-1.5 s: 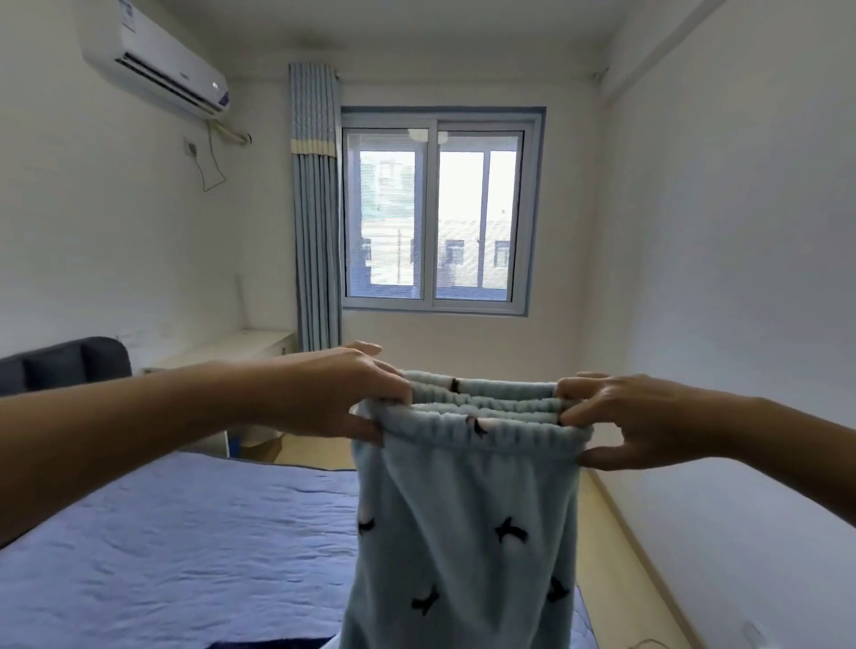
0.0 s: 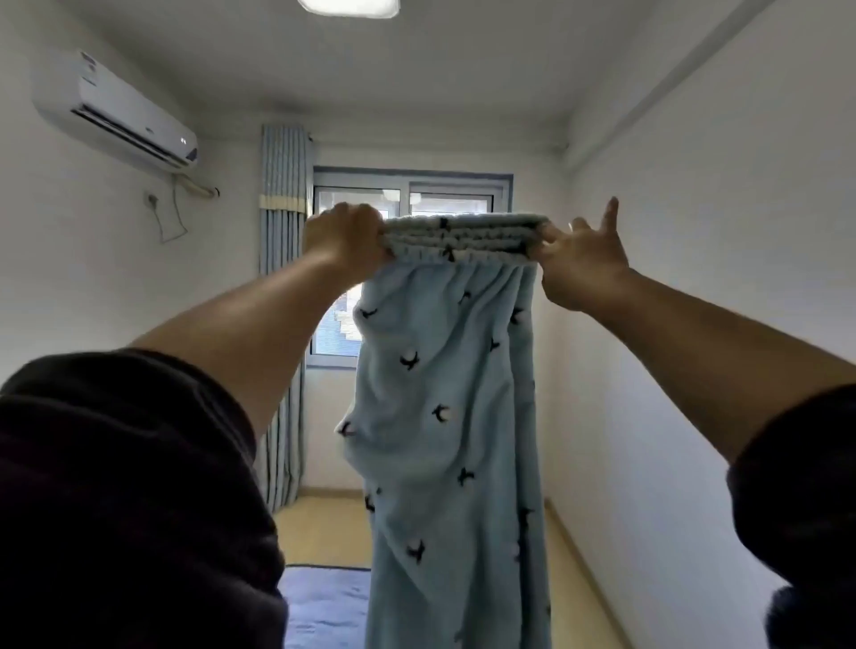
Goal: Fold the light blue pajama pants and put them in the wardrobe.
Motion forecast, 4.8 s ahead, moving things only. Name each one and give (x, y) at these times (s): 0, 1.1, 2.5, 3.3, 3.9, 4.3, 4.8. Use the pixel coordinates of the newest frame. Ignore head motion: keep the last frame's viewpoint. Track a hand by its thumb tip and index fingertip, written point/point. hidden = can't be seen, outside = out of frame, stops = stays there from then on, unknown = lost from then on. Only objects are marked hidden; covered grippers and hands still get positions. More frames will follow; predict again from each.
light blue patterned pajama pants: (448, 448) (422, 626) (445, 369) (466, 553) (463, 409) (449, 621) outside
left hand: (390, 250)/(370, 241) (368, 333)/(352, 329) (412, 293)/(408, 285) (416, 351)/(401, 333) (430, 250)/(428, 241) (391, 590)/(400, 587) unknown
right hand: (548, 273)/(530, 253) (495, 370)/(507, 407) (571, 334)/(540, 291) (544, 380)/(541, 372) (593, 302)/(566, 258) (572, 615)/(549, 582) unknown

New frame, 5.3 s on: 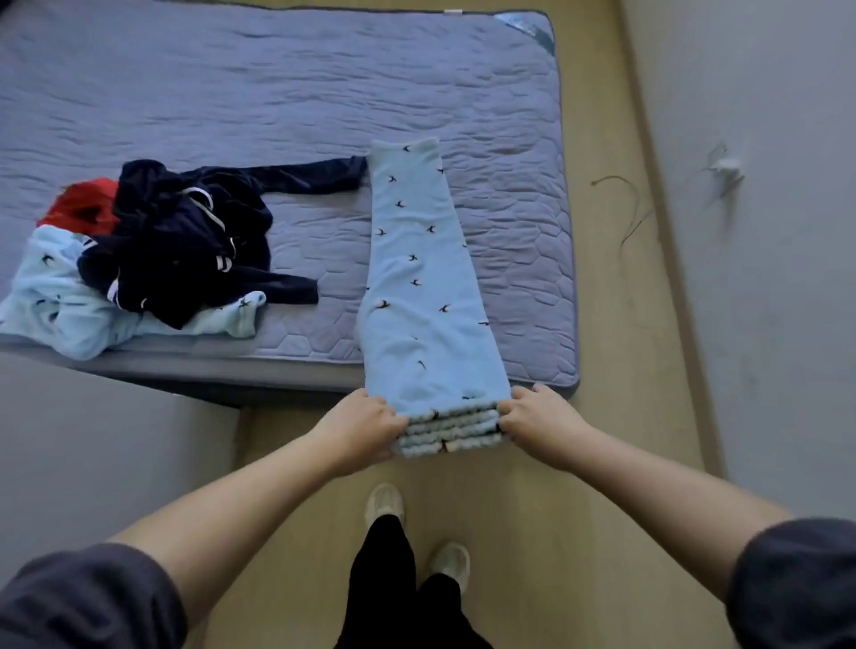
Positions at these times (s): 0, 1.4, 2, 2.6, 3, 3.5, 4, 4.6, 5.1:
light blue patterned pajama pants: (423, 301) (410, 267) stops
left hand: (395, 442)/(394, 424) (384, 276)/(364, 283) (368, 328)/(366, 334) (379, 339)/(371, 334) (363, 345)/(362, 351) (358, 330)/(363, 339) (351, 307)/(354, 314) (365, 254)/(355, 267) (359, 286)/(360, 298)
right hand: (519, 423)/(509, 427) (443, 281)/(455, 280) (459, 314)/(466, 319) (472, 319)/(472, 320) (480, 322)/(477, 327) (472, 318)/(474, 330) (467, 282)/(468, 293) (449, 242)/(451, 256) (456, 285)/(463, 292)

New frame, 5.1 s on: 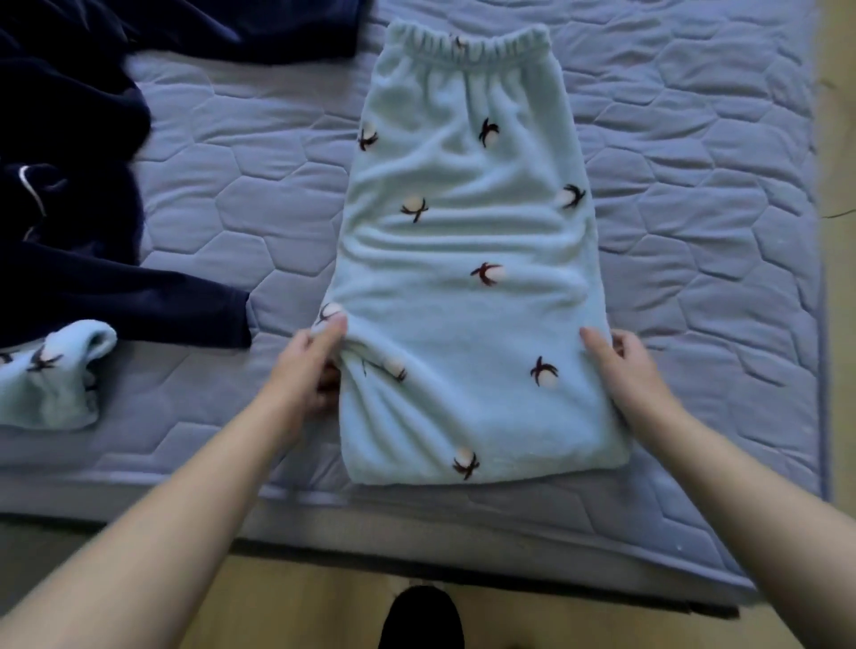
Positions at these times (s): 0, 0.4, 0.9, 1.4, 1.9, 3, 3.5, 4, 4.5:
light blue patterned pajama pants: (471, 268) (477, 335) (522, 522) (452, 250) (454, 266) hidden hidden hidden hidden
left hand: (348, 313)/(351, 330) (387, 504)/(381, 477) outside/(293, 586) (414, 221)/(379, 165) (382, 276)/(303, 233) unknown
right hand: (579, 326)/(586, 335) (587, 482)/(590, 465) (774, 602)/(721, 524) (523, 250)/(538, 215) (523, 288)/(586, 232) unknown

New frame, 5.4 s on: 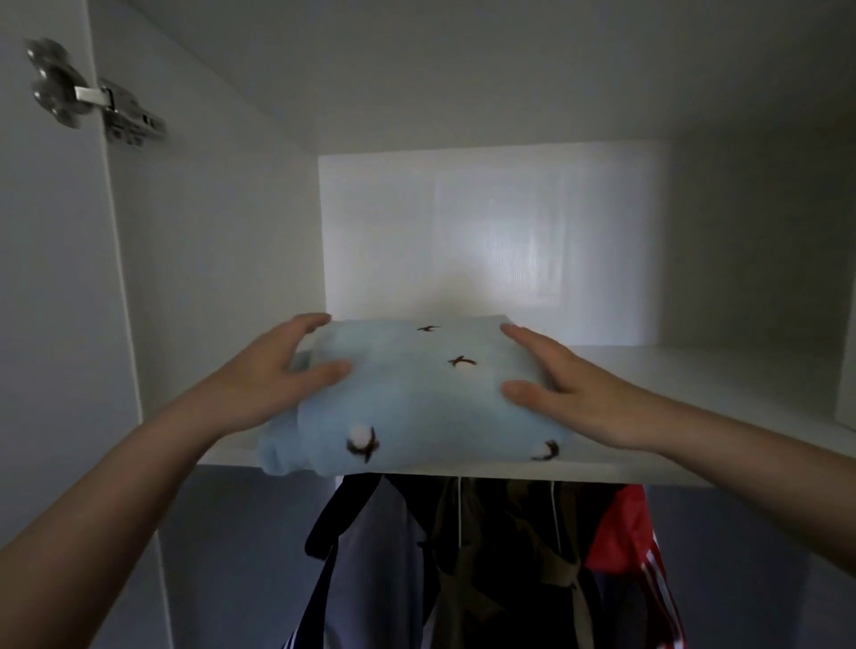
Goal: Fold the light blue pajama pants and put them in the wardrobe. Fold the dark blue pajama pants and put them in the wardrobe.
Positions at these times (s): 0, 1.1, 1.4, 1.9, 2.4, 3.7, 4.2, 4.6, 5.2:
light blue patterned pajama pants: (421, 395) (357, 328) (358, 324) (356, 316) (397, 338) hidden hidden hidden hidden
left hand: (354, 360)/(335, 309) (325, 362)/(344, 322) (327, 354)/(331, 331) (343, 326)/(336, 316) (690, 500)/(687, 497) unknown
right hand: (502, 379)/(501, 316) (377, 364)/(383, 325) (383, 358)/(387, 317) (386, 355)/(388, 316) (820, 602)/(831, 514) unknown

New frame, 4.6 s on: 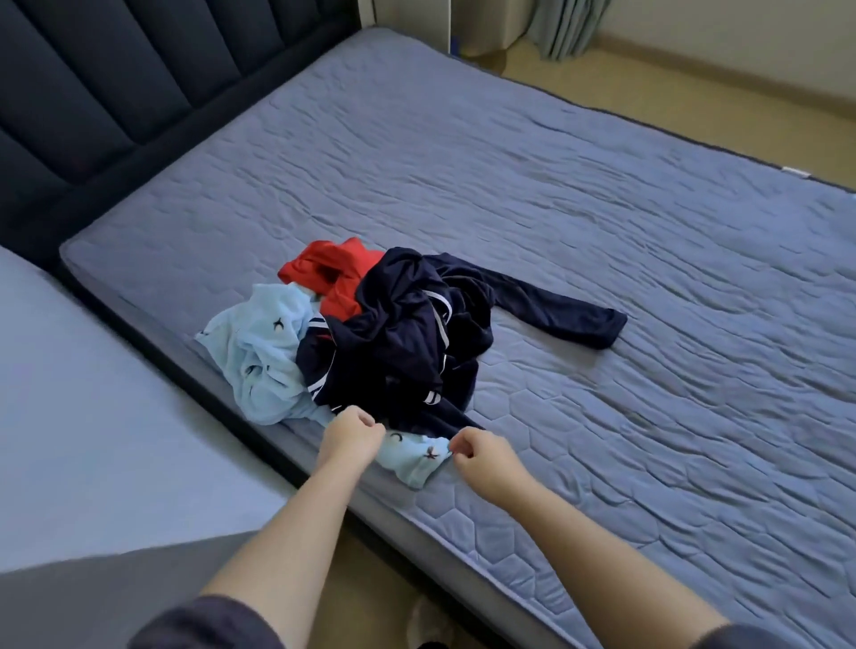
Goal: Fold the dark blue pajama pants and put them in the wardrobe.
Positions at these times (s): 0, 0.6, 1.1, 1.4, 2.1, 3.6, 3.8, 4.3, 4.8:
dark blue pajama pants: (381, 341) (384, 336) (407, 328) (559, 380) outside hidden outside outside outside
left hand: (372, 424)/(375, 423) (327, 358)/(329, 359) (342, 230)/(375, 227) unknown
right hand: (460, 450)/(446, 450) (420, 409)/(421, 374) (442, 357)/(462, 282) (609, 355)/(626, 342) unknown

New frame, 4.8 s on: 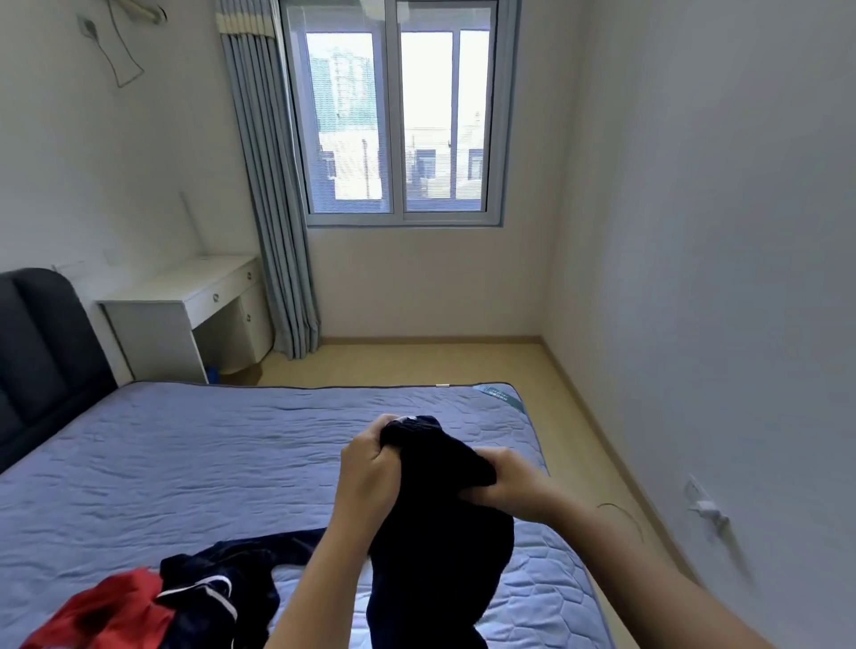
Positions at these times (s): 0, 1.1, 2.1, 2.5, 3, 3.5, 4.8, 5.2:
dark blue pajama pants: (439, 542) (438, 507) (421, 423) (427, 410) (417, 450) (432, 581) (426, 605) (434, 595)
left hand: (395, 436)/(417, 436) (338, 384)/(346, 373) (316, 252)/(304, 245) (318, 259)/(299, 248) (325, 299)/(317, 293) (409, 465)/(400, 470) (368, 464)/(390, 468) (383, 537)/(389, 477)
right hand: (458, 491)/(462, 481) (522, 428)/(477, 393) (533, 272)/(552, 265) (537, 268)/(565, 266) (510, 315)/(502, 318) (445, 453)/(437, 455) (430, 465)/(414, 466) (448, 439)/(433, 433)

